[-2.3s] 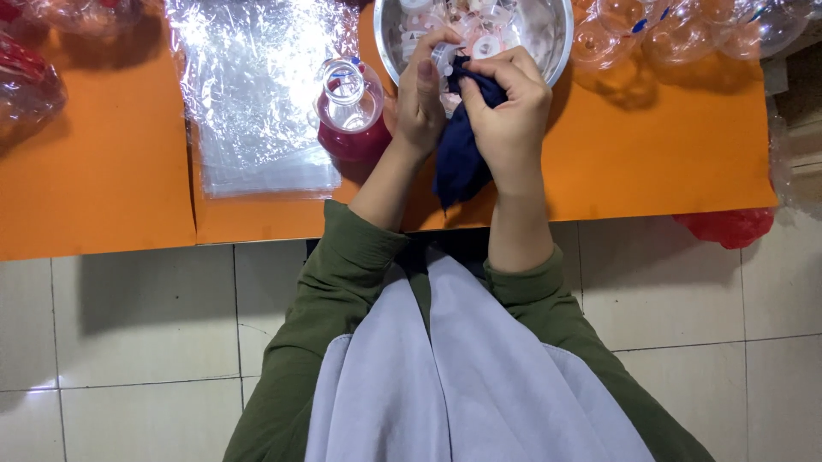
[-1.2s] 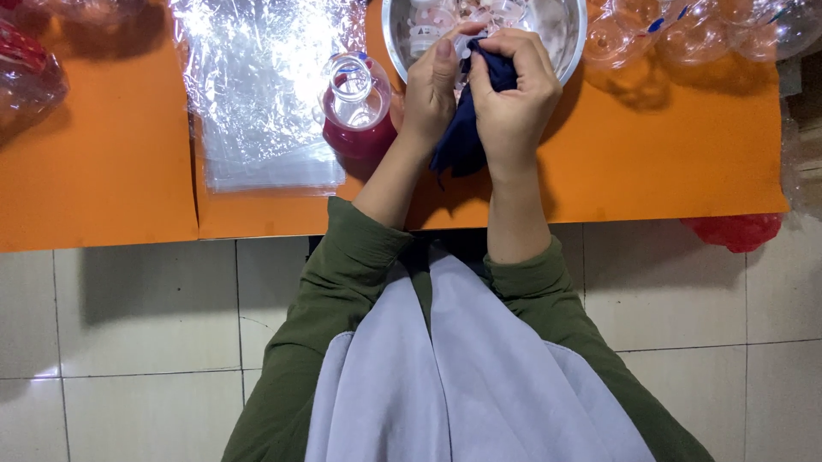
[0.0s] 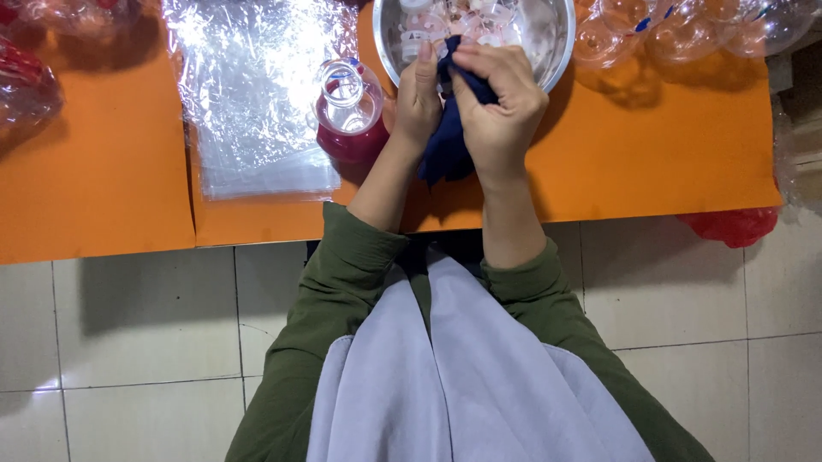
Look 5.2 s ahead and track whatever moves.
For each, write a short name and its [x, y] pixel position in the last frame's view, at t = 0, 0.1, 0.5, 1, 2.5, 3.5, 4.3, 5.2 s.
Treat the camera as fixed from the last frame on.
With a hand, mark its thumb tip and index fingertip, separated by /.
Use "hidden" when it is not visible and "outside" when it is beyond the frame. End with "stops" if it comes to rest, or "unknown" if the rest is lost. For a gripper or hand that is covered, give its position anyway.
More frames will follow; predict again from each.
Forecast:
dark blue cloth: [452, 118] [455, 114] [453, 139] [445, 135] [453, 138] [443, 146] stops
translucent round plastic valve housing: [442, 54] [446, 50] [442, 58] [445, 52] [445, 39] [440, 37] [442, 43] [441, 46]
left hand: [427, 49]/[470, 44] [430, 48]/[471, 40] [414, 49]/[459, 38] [418, 47]/[464, 41] [461, 56]/[429, 21] [447, 46]/[428, 19] [436, 44]/[434, 20] [451, 47]/[430, 24]
right hand: [450, 62]/[456, 53] [459, 53]/[464, 49] [455, 79]/[451, 76] [445, 72]/[449, 65] [413, 165]/[405, 122] [474, 49]/[459, 21] [517, 38]/[496, 32] [487, 46]/[472, 38]

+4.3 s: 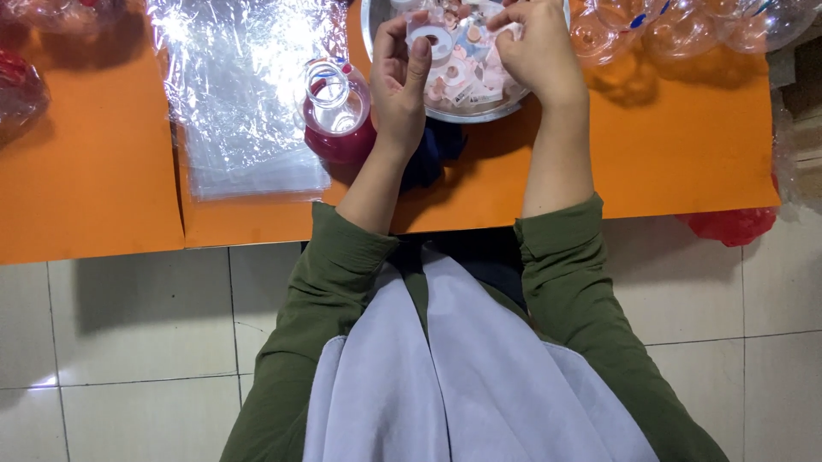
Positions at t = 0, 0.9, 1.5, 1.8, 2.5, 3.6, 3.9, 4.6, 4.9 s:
translucent round plastic valve housing: [430, 44] [429, 46] [416, 54] [410, 46] [418, 41] [424, 24] [424, 21] [425, 26] [423, 29]
left hand: [424, 44]/[422, 19] [439, 48]/[418, 23] [438, 44]/[423, 51] [430, 42]/[417, 46] [401, 41]/[409, 31] [409, 30]/[428, 20] stops
right hand: [510, 35]/[489, 29] [480, 43]/[465, 35] [478, 22]/[467, 24] [477, 39]/[464, 20] [461, 8]/outside [468, 31]/[472, 33] [476, 22]/[469, 28] [471, 35]/[462, 32] [454, 28]/[458, 27]

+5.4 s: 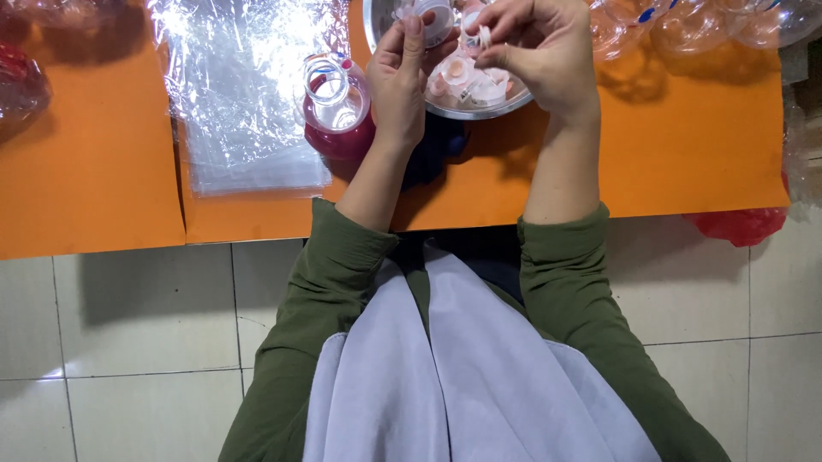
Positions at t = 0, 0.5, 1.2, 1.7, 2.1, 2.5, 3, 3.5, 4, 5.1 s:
translucent round plastic valve housing: [432, 21] [435, 24] [440, 27] [450, 29] [451, 35] [450, 35] [449, 29] [447, 32] [455, 39] [448, 31]
small pinkish rubber valve: [480, 41] [481, 57] [474, 38] [455, 49] [452, 35] [452, 32] [449, 31] [445, 35] [456, 43] [449, 35]
left hand: [415, 28]/[434, 17] [417, 28]/[439, 21] [418, 33]/[430, 31] [424, 31]/[447, 36] [430, 35]/[444, 38] [431, 35]/[446, 36] [446, 43]/[447, 32] [441, 41]/[444, 35] [451, 45]/[451, 40] [443, 36]/[445, 30]
right hand: [469, 61]/[495, 45] [454, 78]/[487, 40] [481, 40]/[460, 18] [456, 44]/[463, 36] [456, 29]/[456, 28] [459, 23]/[459, 25] [453, 30]/[452, 32] [452, 31]/[475, 6] [453, 40]/[458, 22] [451, 39]/[459, 2]

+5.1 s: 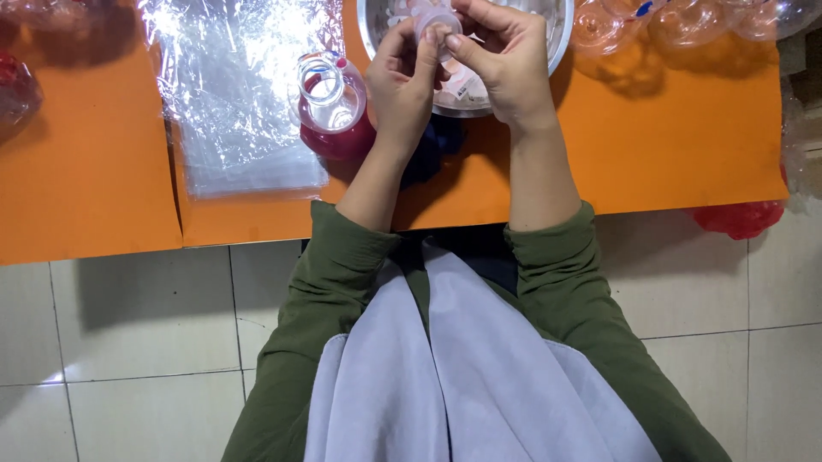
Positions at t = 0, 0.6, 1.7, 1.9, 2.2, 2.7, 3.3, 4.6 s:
right hand: [441, 37]/[448, 0] [438, 33]/[440, 2] [439, 31]/[439, 0] [438, 33]/[441, 6] [440, 36]/[444, 7] [444, 32]/[442, 18] [435, 33]/[432, 16] [450, 20]/[451, 11]

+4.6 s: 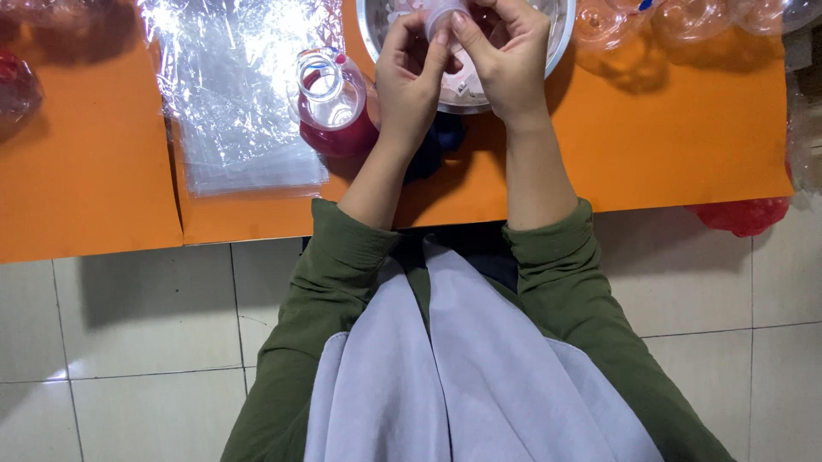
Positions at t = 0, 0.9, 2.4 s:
translucent round plastic valve housing: [446, 19] [442, 35] [327, 78]
left hand: [444, 34]/[442, 27] [426, 37]/[439, 15] [351, 88]/[318, 54]
right hand: [452, 15]/[454, 5] [448, 59]/[435, 7] [317, 86]/[297, 59]

